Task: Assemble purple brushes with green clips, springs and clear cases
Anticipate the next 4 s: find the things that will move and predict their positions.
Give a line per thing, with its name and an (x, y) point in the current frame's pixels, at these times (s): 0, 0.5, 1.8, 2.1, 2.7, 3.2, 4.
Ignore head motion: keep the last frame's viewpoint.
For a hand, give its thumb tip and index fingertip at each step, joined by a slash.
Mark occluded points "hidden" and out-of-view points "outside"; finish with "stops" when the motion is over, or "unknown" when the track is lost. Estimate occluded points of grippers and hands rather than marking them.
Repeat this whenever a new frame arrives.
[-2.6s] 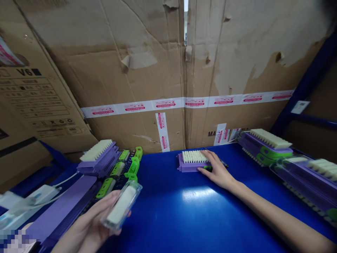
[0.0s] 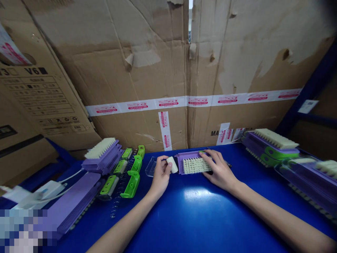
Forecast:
left hand: (173, 162)/(168, 159) (175, 164)/(172, 158) (184, 176)/(175, 157) (183, 177)/(175, 159) (181, 177)/(175, 158) (180, 178)/(175, 159) (179, 176)/(176, 157)

